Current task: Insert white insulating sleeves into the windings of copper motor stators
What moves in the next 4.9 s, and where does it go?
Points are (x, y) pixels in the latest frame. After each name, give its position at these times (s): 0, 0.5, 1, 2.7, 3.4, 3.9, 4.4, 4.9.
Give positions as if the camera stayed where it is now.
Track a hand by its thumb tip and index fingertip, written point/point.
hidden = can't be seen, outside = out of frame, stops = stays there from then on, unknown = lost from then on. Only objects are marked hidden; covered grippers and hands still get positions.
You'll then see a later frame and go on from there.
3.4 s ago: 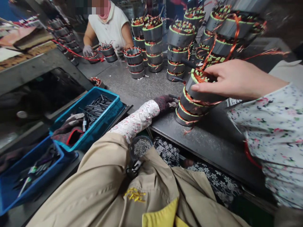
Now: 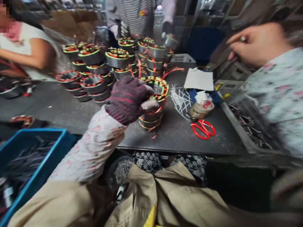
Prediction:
copper-wound stator with green rim: (154, 92) (154, 91) (149, 98) (134, 104) (158, 116) stops
copper-wound stator with green rim: (152, 108) (152, 108) (152, 108) (152, 108) (152, 108) (152, 108) (152, 108) (137, 112)
left hand: (156, 101)/(151, 92) (155, 104)/(151, 86) (131, 89)/(133, 87) unknown

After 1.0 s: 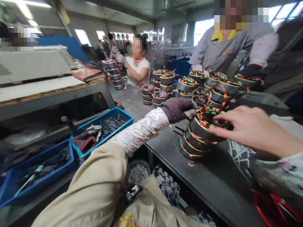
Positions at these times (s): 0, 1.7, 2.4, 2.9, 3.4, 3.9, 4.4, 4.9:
copper-wound stator with green rim: (206, 125) (189, 123) (204, 146) (208, 147) stops
copper-wound stator with green rim: (199, 138) (199, 138) (199, 138) (199, 138) (199, 138) (184, 130) (187, 128) (196, 121)
right hand: (208, 126)/(218, 124) (178, 125)/(192, 126) (204, 147)/(207, 146) (169, 124)/(180, 126) (184, 128)/(192, 135) (183, 118)/(184, 121) (173, 135)/(180, 133) (190, 126)/(193, 125)

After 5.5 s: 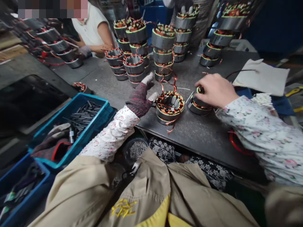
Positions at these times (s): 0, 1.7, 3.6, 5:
copper-wound stator with green rim: (205, 98) (210, 93) stops
copper-wound stator with green rim: (170, 106) (174, 105) (175, 101) (223, 83)
copper-wound stator with green rim: (168, 119) (168, 119) (168, 119) (172, 111)
left hand: (159, 95)/(154, 74) (170, 115)/(168, 97) unknown
right hand: (192, 95)/(194, 90) (170, 110)/(170, 111) (167, 109)/(172, 108) (168, 99)/(164, 98)

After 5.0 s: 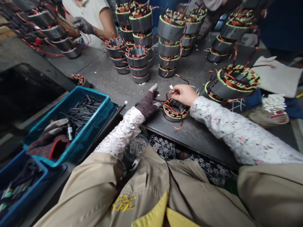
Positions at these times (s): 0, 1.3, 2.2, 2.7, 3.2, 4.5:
copper-wound stator with green rim: (176, 109) (175, 109) (178, 109) (180, 109) (180, 109) (183, 115)
left hand: (162, 105)/(159, 86) (157, 109)/(159, 105) (162, 106)/(165, 102) (171, 92)/(168, 99) unknown
right hand: (172, 97)/(168, 95) (165, 114)/(169, 109) (166, 116)/(171, 114) (167, 115)/(171, 113) (183, 103)/(183, 96) (200, 133)/(202, 138)

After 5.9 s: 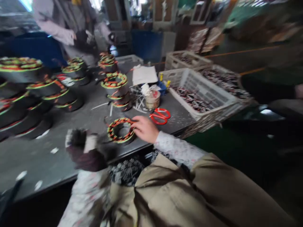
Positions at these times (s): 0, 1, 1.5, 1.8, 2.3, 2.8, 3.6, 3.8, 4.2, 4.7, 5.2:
copper-wound stator with green rim: (121, 131) (123, 127) (124, 127) (123, 127) (123, 127) (122, 127) (122, 127) (122, 127) (122, 127) (125, 128) (128, 127)
thin white insulating sleeve: hidden (157, 97) (141, 137) (136, 133) (142, 135) (135, 129) (135, 129) (132, 130) (131, 132) (133, 117) (143, 119)
left hand: (103, 139)/(74, 126) (134, 134)/(126, 120) (136, 135)/(125, 120) (136, 135)/(126, 120) (135, 134)/(125, 119) (130, 131)/(129, 122) (133, 131)/(134, 126) (132, 130)/(134, 127) (133, 132)/(125, 120) (132, 137)/(129, 126) (125, 136)/(130, 134)
right hand: (133, 129)/(130, 129) (153, 99)/(153, 98) (153, 146)/(151, 149) (147, 138)/(144, 140) (154, 139)/(151, 142) (135, 129)/(136, 132) (135, 130)/(137, 133) (133, 131)/(139, 135) (136, 128)/(146, 134) (127, 133)/(130, 130) (142, 121)/(142, 122)

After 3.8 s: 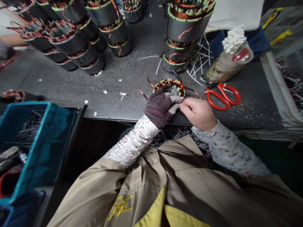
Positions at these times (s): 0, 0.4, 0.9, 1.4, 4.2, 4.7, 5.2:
copper-wound stator with green rim: (169, 94) (170, 93) (175, 97) (177, 97) (171, 95) (177, 94) (173, 95)
thin white insulating sleeve: (181, 103) (185, 106) (192, 86) (205, 93) hidden (196, 73) (199, 66)
left hand: (180, 103)/(182, 100) (179, 106)/(178, 85) (178, 112)/(183, 96) (169, 107)/(174, 106) (182, 111)/(184, 107) (172, 101)/(175, 102) (177, 112)/(171, 108)
right hand: (183, 105)/(188, 113) (200, 104)/(203, 117) (175, 104)/(179, 101) (201, 96)/(201, 98) unknown

